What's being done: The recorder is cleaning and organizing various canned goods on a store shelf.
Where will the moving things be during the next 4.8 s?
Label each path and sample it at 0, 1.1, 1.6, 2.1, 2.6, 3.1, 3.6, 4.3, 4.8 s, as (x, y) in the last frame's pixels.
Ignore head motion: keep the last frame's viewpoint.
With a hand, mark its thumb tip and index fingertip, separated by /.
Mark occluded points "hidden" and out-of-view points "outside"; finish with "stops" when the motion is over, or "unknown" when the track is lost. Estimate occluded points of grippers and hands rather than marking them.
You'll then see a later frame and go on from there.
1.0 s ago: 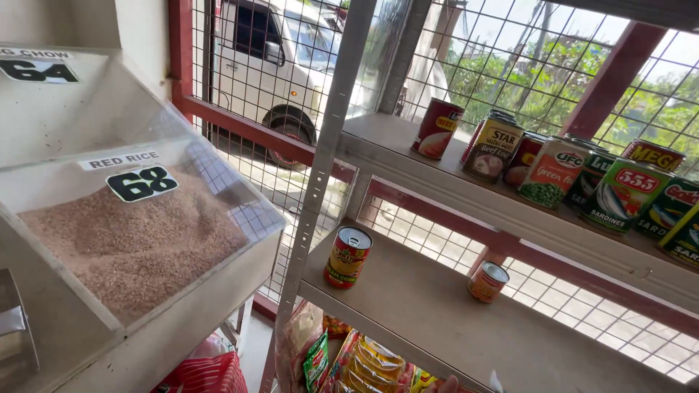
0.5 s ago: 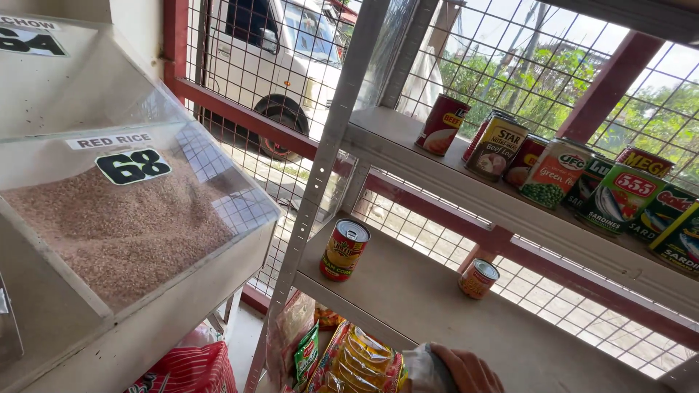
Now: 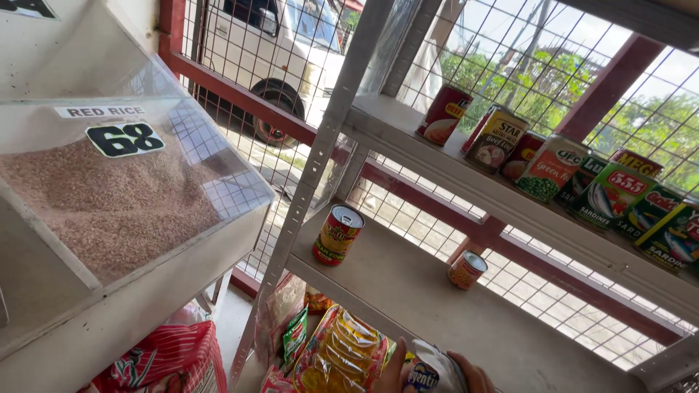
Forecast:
orange Argentina beef loaf can: hidden outside outside outside outside hidden hidden (443, 391) outside
white and dark gray cleaning cloth: (444, 367) (458, 361) (445, 360) (442, 356) (477, 373) (434, 369) (432, 362) (464, 351) (446, 370)
right hand: (455, 386)/(466, 359) (448, 364)/(465, 331) (440, 388)/(472, 333) (442, 383)/(461, 338) (457, 380)/(472, 345) outside/(453, 342) outside/(448, 342) (464, 367)/(470, 332) (444, 376)/(452, 334)

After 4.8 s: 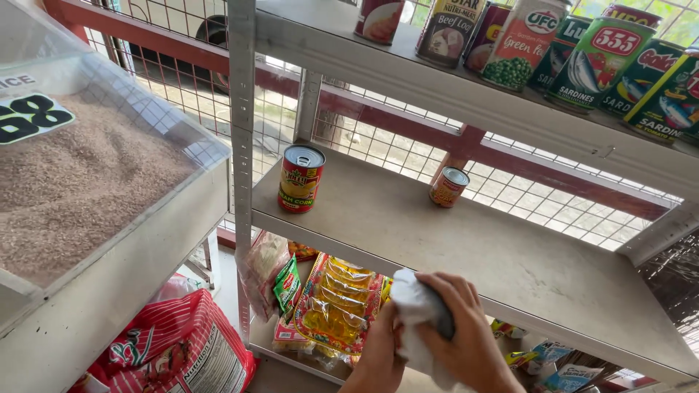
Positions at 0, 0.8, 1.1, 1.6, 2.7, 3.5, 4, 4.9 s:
orange Argentina beef loaf can: (421, 340) (420, 350) hidden hidden (425, 341) (427, 351) (423, 322) (432, 345)
white and dark gray cleaning cloth: (421, 314) (445, 306) (424, 322) (431, 319) (445, 311) (443, 311) (494, 325) (468, 325)
left hand: (394, 304)/(416, 302) (409, 309)/(431, 303) (401, 294)/(429, 295) (408, 295)/(432, 301) (398, 295)/(436, 293) (395, 300)/(440, 305) (390, 295)/(431, 296) (416, 303)/(433, 302)
right hand: (419, 320)/(424, 278) (437, 314)/(446, 278) (413, 337)/(442, 284) (415, 359)/(447, 293) (419, 326)/(451, 272) (428, 315)/(445, 286) (543, 346)/(529, 330) (461, 321)/(469, 291)

